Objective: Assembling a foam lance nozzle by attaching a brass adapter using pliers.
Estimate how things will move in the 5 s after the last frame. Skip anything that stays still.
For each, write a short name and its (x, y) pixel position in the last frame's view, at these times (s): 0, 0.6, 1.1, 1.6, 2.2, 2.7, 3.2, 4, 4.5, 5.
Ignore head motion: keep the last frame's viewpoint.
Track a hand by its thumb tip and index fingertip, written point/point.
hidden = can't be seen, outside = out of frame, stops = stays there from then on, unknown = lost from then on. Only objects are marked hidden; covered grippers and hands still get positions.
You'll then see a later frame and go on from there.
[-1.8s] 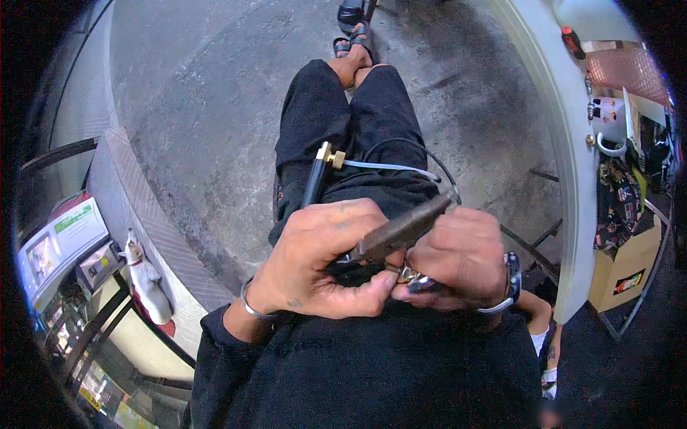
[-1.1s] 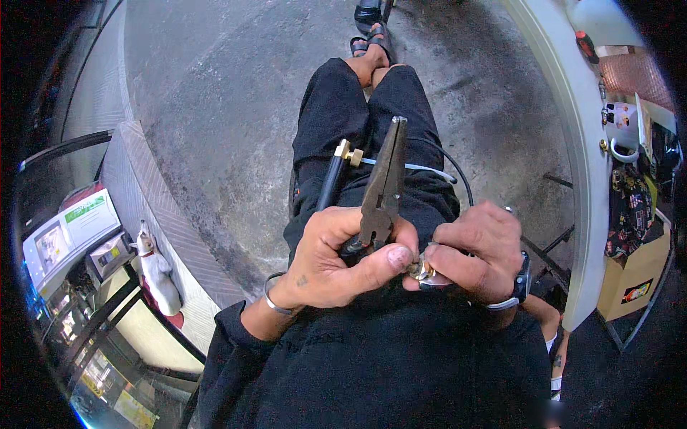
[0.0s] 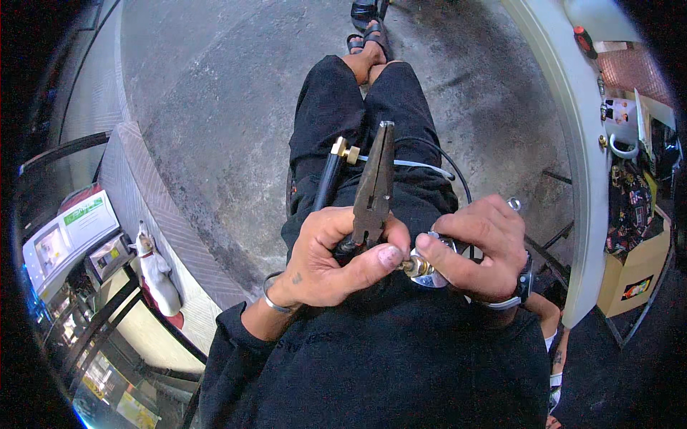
black long-nose pliers: (369, 217) (342, 188) (346, 182) (348, 181) (431, 114) (569, 76) (581, 76) stops
small adjustable wrench: (440, 261) (413, 226) (399, 217) (406, 226) (482, 194) (536, 213) (535, 183) (396, 91) (397, 88) (392, 98)
brass adapter fitting: (414, 264) (392, 237) (382, 224) (375, 226) (460, 179) (544, 194) (554, 164) hidden hidden hidden
left hand: (393, 255)/(399, 249) (376, 222)/(382, 213) (366, 191)/(376, 196) (360, 220)/(355, 207) (441, 157)/(430, 147) (548, 62)/(563, 60) (526, 98)/(527, 85) (380, 84)/(386, 78) (386, 90)/(383, 86) (370, 82)/(372, 85)
right hand: (434, 254)/(427, 248) (402, 260)/(407, 214) (386, 248)/(391, 192) (371, 255)/(386, 193) (459, 188)/(468, 170) (549, 198)/(549, 189) (551, 161)/(545, 148) (392, 73)/(388, 80) (388, 78)/(386, 85) (384, 82)/(386, 85)

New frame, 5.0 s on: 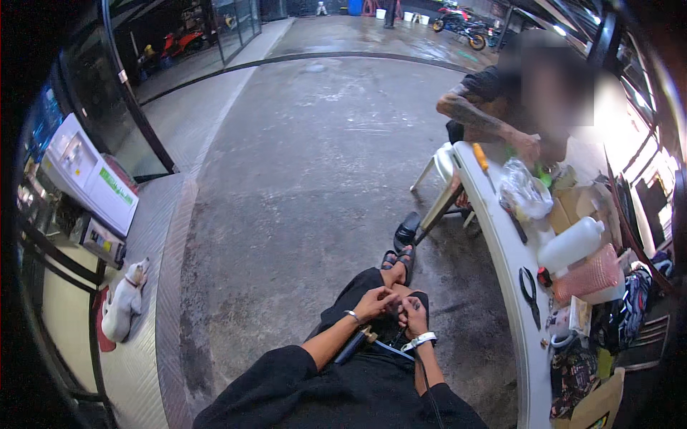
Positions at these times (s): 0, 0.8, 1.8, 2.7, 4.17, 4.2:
right hand: (405, 300)/(405, 301) (409, 303)/(407, 305) (394, 299)/(392, 304) stops

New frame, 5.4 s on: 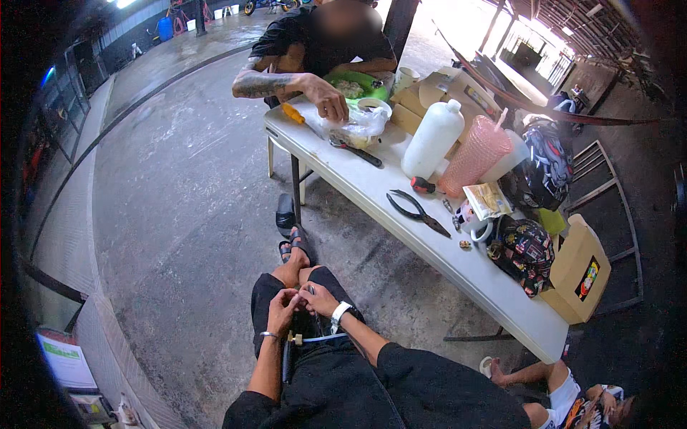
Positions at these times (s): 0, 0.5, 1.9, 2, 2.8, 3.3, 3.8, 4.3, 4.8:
small adjustable wrench: (308, 292) (307, 291) (485, 275) stops
brass adapter fitting: (298, 294) (296, 292) (298, 286) (298, 289) (298, 290) (298, 292) (317, 276) (304, 321) (302, 315)
black and brass foam lance nozzle with tube: (288, 355) (288, 355) (288, 355) (288, 355) (294, 343) (273, 356) (179, 363) (261, 338) (265, 320)
right hand: (300, 292)/(300, 295) (297, 289)/(299, 295) (422, 261)/(423, 253) (348, 280)/(346, 268) (315, 329)/(317, 326) (300, 289)/(300, 293) (320, 277)/(319, 272) (307, 331)/(309, 315) (307, 323)/(307, 310)

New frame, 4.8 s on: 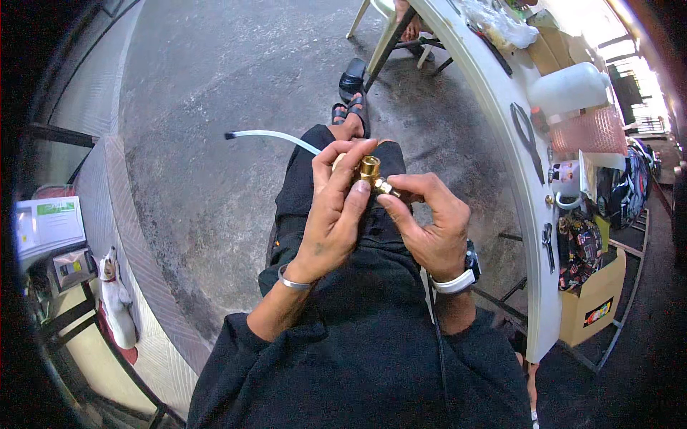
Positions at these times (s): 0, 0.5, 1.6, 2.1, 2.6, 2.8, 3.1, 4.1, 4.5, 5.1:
brass adapter fitting: (385, 188) (396, 188) (398, 198) (405, 196) hidden hidden hidden (422, 223) (416, 201) (405, 165)
black and brass foam lance nozzle with tube: (368, 175) (377, 179) (383, 190) (390, 191) (365, 192) (386, 233) (420, 174) (394, 202) (385, 197) (363, 171)
left hand: (363, 186)/(371, 143) (381, 195)/(376, 154) (390, 210)/(389, 168) (394, 215)/(375, 162) (293, 148)/(365, 169) (365, 292)/(400, 255) (381, 256)/(400, 230) (385, 276)/(379, 196) (381, 232)/(382, 196) (381, 198)/(391, 181)
right hand: (386, 200)/(396, 183) (395, 198)/(404, 184) (406, 197)/(407, 192) (414, 187)/(405, 195) (392, 213)/(387, 213) (394, 200)/(393, 208) (432, 187)/(427, 194) (429, 199)/(421, 226) (416, 201)/(413, 211) (549, 250)/(554, 246)

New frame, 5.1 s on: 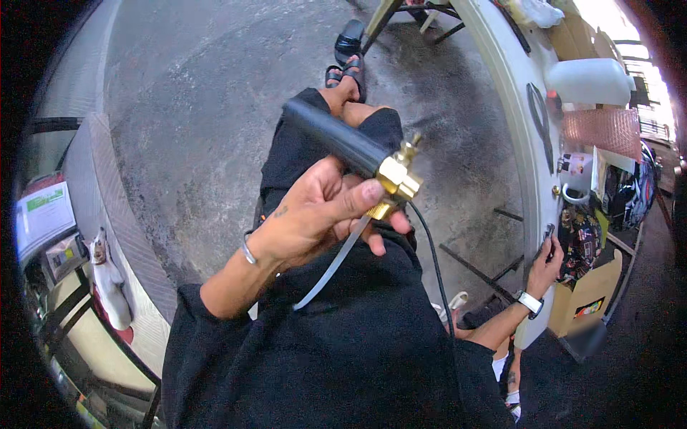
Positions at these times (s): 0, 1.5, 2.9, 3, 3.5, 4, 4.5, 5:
small adjustable wrench: (550, 240) (413, 259) (348, 234) (338, 221) (372, 196) (399, 185) (386, 155) (389, 177)
brass adapter fitting: (410, 147) (402, 252) (351, 231) (333, 214) (365, 185) (385, 170) hidden hidden
black and brass foam lance nozzle with tube: (360, 152) (400, 183) (360, 170) (323, 156) (369, 117) (376, 141) (358, 123) (370, 130)
left hand: (380, 188)/(391, 163) (410, 175)/(383, 205) (342, 149)/(359, 153) (312, 125)/(340, 137) (392, 123)/(379, 132) (383, 140)/(376, 149) (374, 125)/(359, 130) (383, 132)/(362, 128)
right hand: (549, 242)/(554, 238) (417, 268)/(409, 265) (344, 255)/(332, 234) (345, 242)/(338, 230) (377, 207)/(367, 214) (403, 178)/(389, 189) (391, 158)/(386, 173) (392, 174)/(383, 195)

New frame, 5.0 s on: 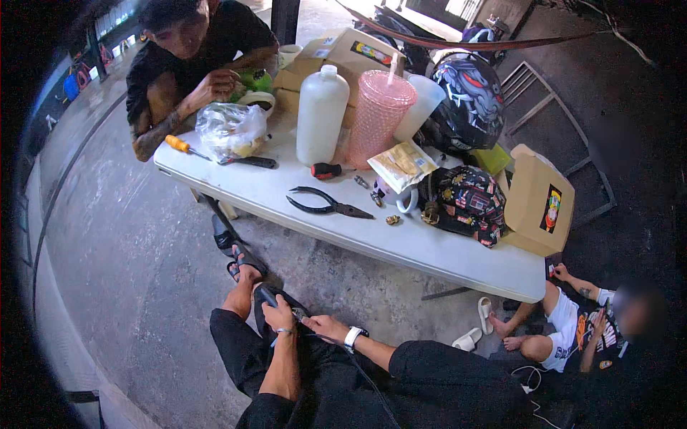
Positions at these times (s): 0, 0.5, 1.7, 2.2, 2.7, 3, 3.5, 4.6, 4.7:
small adjustable wrench: (306, 320) (297, 314) (290, 318) (306, 308) (310, 318) (308, 318) (316, 320) stops
brass adapter fitting: hidden hidden (283, 313) (293, 312) (303, 311) hidden hidden hidden hidden
left hand: (279, 294)/(268, 301) (272, 293)/(264, 297) (266, 299)/(264, 306) (270, 294)/(267, 300) (284, 292)/(275, 299) (279, 293)/(266, 299) (287, 290)/(280, 297) (288, 284)/(285, 289) (287, 286)/(283, 290)
right hand: (303, 319)/(316, 332) (295, 315)/(305, 326) (302, 330)/(297, 325) (310, 310)/(313, 306) (318, 322)/(328, 317) (304, 315)/(311, 322) (308, 311)/(315, 320) (315, 315)/(315, 320) (316, 315)/(316, 320)

